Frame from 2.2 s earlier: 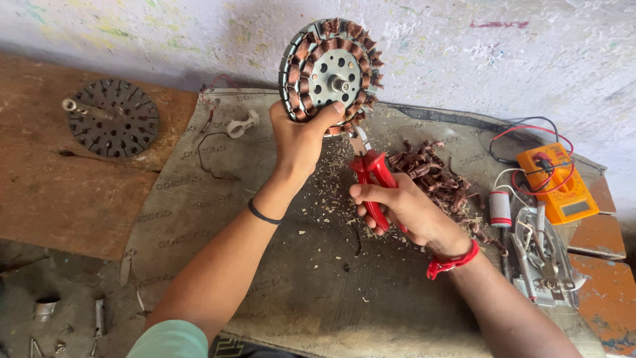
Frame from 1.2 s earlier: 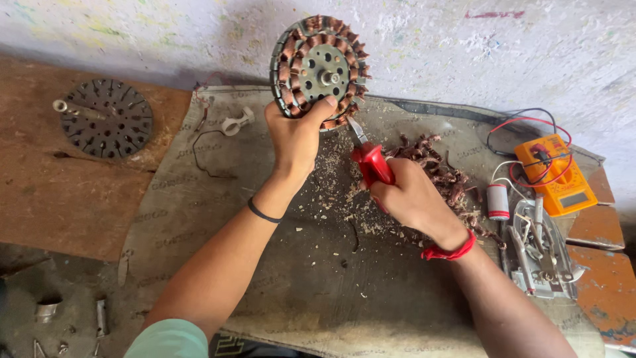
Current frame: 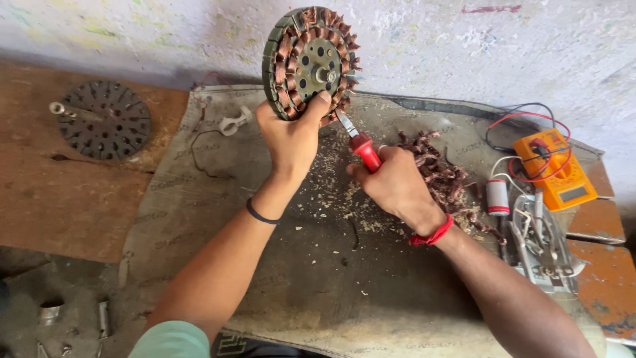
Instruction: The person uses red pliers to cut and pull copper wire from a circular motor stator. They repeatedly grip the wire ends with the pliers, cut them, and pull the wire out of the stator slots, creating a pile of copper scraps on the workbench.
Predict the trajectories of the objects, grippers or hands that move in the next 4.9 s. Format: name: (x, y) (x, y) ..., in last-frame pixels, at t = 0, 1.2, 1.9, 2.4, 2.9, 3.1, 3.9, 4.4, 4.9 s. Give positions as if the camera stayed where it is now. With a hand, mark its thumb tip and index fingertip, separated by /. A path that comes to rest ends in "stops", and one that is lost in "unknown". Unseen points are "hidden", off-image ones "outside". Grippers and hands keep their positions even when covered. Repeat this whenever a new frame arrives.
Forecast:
round motor stator with copper windings: (311, 68) (314, 80) (344, 124) stops
red-handled cutting pliers: (367, 154) (383, 155) (432, 134) (415, 138) (419, 133) (412, 143) (421, 141) (426, 129) (427, 122)
left hand: (324, 93)/(323, 88) (320, 95)/(328, 94) (320, 78)/(315, 115) (280, 82)/(278, 74) (296, 75)/(301, 79) (297, 74)/(302, 80) (307, 59)/(314, 68) (303, 68)/(309, 78) (269, 48)/(283, 74)
right hand: (354, 170)/(375, 182) (382, 177)/(367, 168) (420, 151)/(409, 128) (408, 155)/(396, 133) (411, 153)/(397, 129) (406, 167)/(392, 146) (414, 162)/(410, 162) (419, 147)/(409, 132) (418, 144)/(410, 123)

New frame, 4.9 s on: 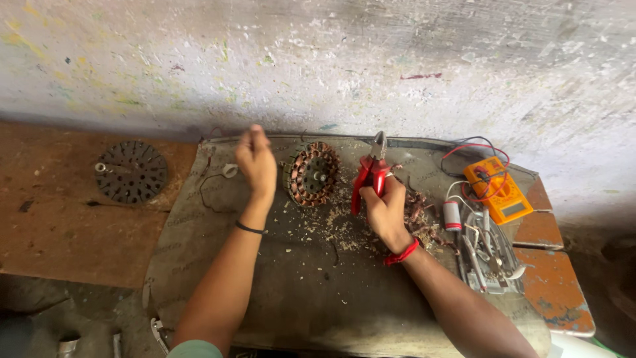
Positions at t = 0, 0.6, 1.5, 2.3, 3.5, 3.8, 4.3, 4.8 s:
round motor stator with copper windings: (312, 174) (312, 174) (316, 171) (313, 175) (282, 161) (283, 166) (282, 158) (278, 150)
red-handled cutting pliers: (373, 174) (380, 175) (378, 174) (367, 178) (334, 222) (333, 221) (325, 219) (322, 224)
left hand: (256, 127)/(268, 143) (218, 110)/(228, 112) (316, 151)/(305, 128) (315, 168)/(313, 140) (278, 154)/(277, 126) (281, 158)/(283, 130) (278, 150)/(278, 122) (269, 141)/(267, 115)
right hand: (368, 191)/(361, 175) (374, 190)/(368, 174) (365, 190)/(366, 162) (363, 204)/(357, 167) (348, 242)/(321, 227) (343, 239)/(322, 228) (336, 229)/(306, 216) (341, 238)/(300, 219)

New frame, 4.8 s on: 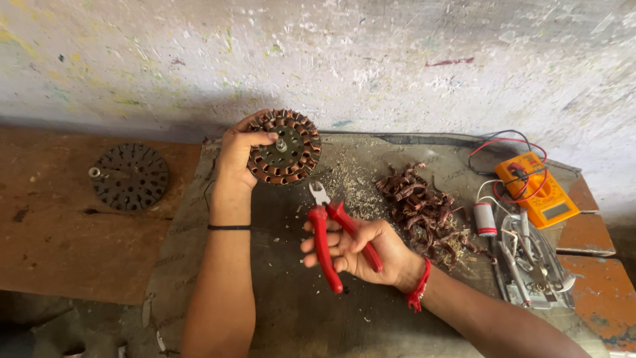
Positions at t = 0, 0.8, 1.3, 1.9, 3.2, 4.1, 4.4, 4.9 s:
red-handled cutting pliers: (335, 231) (329, 220) (329, 220) (332, 221) (334, 221) (329, 220) (331, 224) (346, 210)
left hand: (273, 137)/(270, 109) (278, 140)/(275, 111) (281, 140)/(277, 110) (284, 143)/(279, 114) (285, 142)/(280, 112) (285, 143)/(280, 114) (284, 142)/(276, 116) (270, 133)/(257, 113)
right hand: (357, 247)/(309, 225) (348, 229)/(302, 212) (343, 216)/(308, 220) (335, 238)/(318, 223) (354, 229)/(307, 220) (338, 241)/(310, 222) (342, 247)/(305, 226) (346, 231)/(324, 206)

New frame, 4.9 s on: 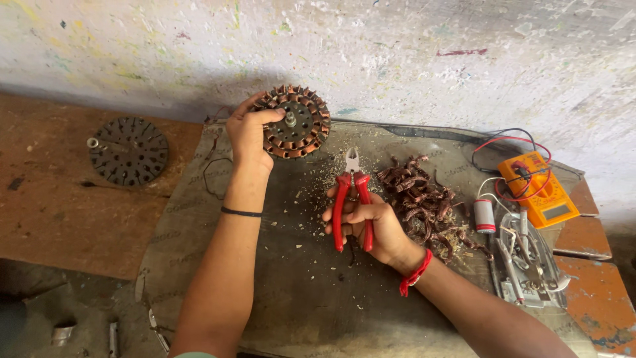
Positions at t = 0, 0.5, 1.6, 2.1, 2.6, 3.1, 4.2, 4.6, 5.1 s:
round motor stator with copper windings: (291, 121) (297, 124) (301, 134) (304, 141) (299, 133) stops
red-handled cutting pliers: (353, 196) (353, 194) (339, 215) (344, 217) (337, 210) (344, 207) (350, 202) stops
left hand: (279, 114)/(267, 92) (283, 115)/(273, 91) (294, 123)/(286, 96) (302, 133)/(294, 100) (290, 124)/(284, 96) (289, 123)/(279, 95) (289, 122)/(277, 97) stops
right hand: (352, 217)/(331, 192) (353, 214)/(332, 191) (344, 234)/(329, 225) (344, 230)/(333, 231) (344, 222)/(340, 227) (342, 214)/(342, 224) (335, 219)/(344, 225) (341, 228)/(343, 234) (325, 212)/(347, 224)

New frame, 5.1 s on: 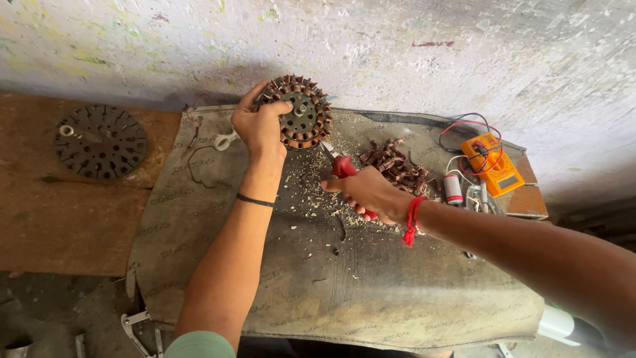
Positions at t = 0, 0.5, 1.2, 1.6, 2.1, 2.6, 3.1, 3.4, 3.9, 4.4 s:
red-handled cutting pliers: (349, 178) (343, 166) (352, 170) (350, 173) (350, 174) (350, 167) (355, 173) (359, 170) (355, 177) (350, 174)
left hand: (285, 105)/(270, 80) (271, 99)/(255, 79) (278, 101)/(261, 80) (283, 104)/(266, 80) (284, 104)/(266, 78) (278, 103)/(260, 80) (284, 100)/(269, 77) stops
right hand: (325, 188)/(346, 198) (351, 184)/(357, 179) (358, 185)/(360, 190) (351, 181)/(355, 193) (334, 190)/(350, 194) (354, 182)/(360, 179) (352, 186)/(339, 181) (359, 180)/(342, 176) (369, 199)/(351, 183) (359, 193)/(351, 187)

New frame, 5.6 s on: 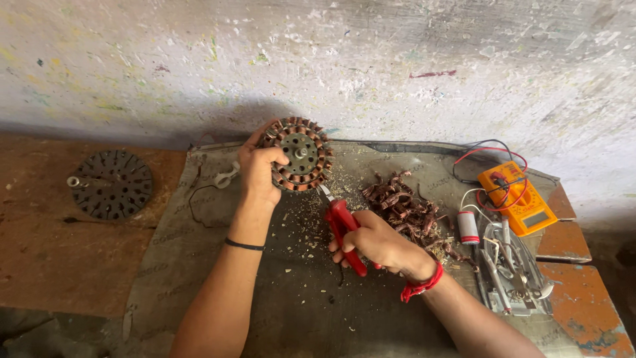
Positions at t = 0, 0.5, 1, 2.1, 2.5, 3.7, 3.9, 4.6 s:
left hand: (282, 157)/(281, 121) (284, 162)/(281, 125) (285, 163)/(279, 126) (279, 161)/(271, 128) (277, 160)/(268, 127) stops
right hand: (348, 244)/(338, 240) (339, 242)/(346, 251) (327, 234)/(332, 242) (357, 235)/(357, 242) (319, 233)/(344, 244) (338, 232)/(343, 244) (338, 242)/(334, 239) (317, 229)/(336, 238)

